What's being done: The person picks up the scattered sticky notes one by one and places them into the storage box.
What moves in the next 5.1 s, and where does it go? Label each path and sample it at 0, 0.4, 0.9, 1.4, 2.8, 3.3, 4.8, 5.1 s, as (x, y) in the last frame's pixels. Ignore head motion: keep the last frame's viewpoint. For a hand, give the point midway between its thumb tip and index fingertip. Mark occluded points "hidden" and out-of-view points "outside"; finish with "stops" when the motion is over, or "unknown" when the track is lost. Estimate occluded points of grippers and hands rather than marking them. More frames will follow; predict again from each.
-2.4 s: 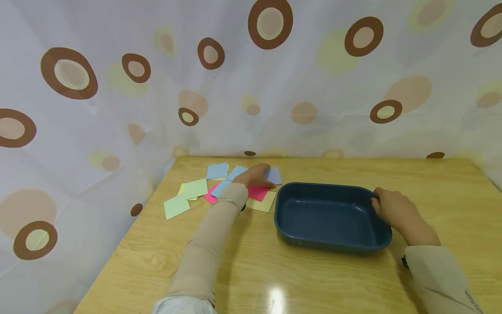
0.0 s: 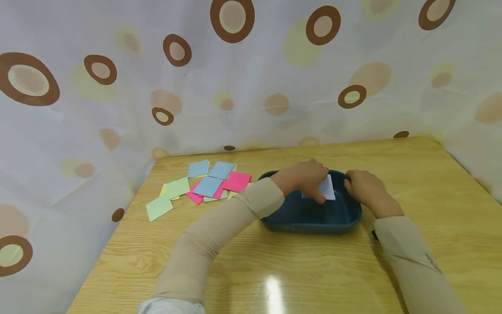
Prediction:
lavender sticky note: (318, 188) (327, 202) (330, 207) stops
left hand: (326, 189) (335, 204) (340, 206) (342, 205) (300, 168) (252, 159) (252, 179) (251, 175)

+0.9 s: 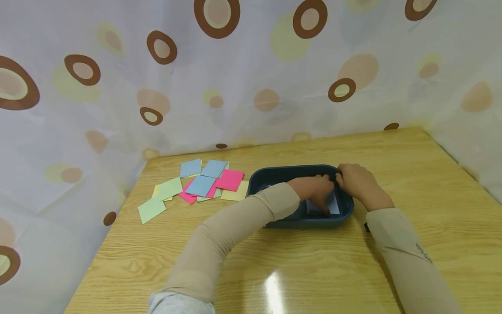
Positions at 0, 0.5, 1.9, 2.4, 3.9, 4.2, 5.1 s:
left hand: (332, 201) (334, 199) (292, 164) (244, 156) (245, 177) (244, 172) (246, 172)

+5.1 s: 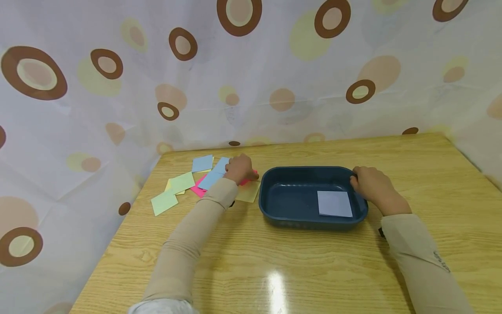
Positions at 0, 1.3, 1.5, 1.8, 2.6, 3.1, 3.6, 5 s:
bright pink sticky note: (245, 177) (321, 188) (324, 194) (331, 199) (335, 205) stops
left hand: (258, 171) (332, 191) (337, 196) (343, 201) stops

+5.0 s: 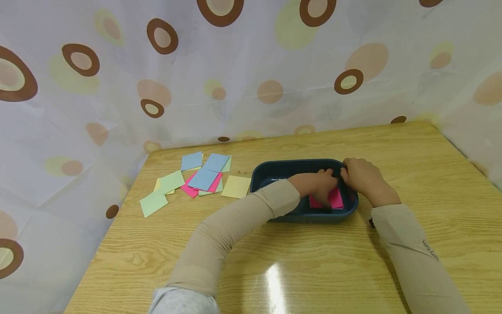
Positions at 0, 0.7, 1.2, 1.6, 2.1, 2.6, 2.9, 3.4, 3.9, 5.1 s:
pale yellow sticky note: (236, 187) (236, 187) (236, 187) (236, 187) (236, 187) (237, 188) (237, 187) (234, 180) (230, 162) (312, 183)
left hand: (336, 195) (322, 176) (272, 151) (244, 169) (246, 184) (248, 186) (247, 182) (244, 179) (241, 161) (316, 187)

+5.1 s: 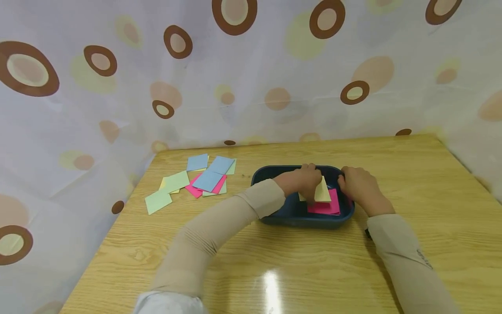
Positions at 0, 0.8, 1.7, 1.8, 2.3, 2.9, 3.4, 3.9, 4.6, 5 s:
pale yellow sticky note: (315, 189) (324, 199) stops
light blue sticky note: (207, 181) (207, 181) (207, 181) (207, 181) (207, 181) (207, 181) (207, 181) (207, 182) (209, 179) (215, 162)
left hand: (319, 193) (330, 199) (332, 200) (333, 199) (332, 198) (306, 177) (223, 166) (221, 181) (223, 181) (230, 171)

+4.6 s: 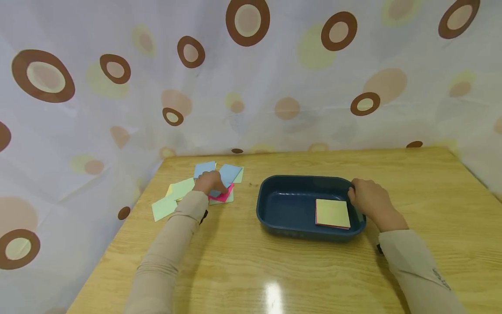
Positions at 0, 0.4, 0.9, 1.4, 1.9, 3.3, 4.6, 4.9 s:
light blue sticky note: (217, 186) (223, 169) (271, 166) (319, 199) (331, 211) stops
left hand: (230, 189) (238, 178) (277, 169) (325, 201) (337, 210) (336, 205) (230, 186) (232, 189)

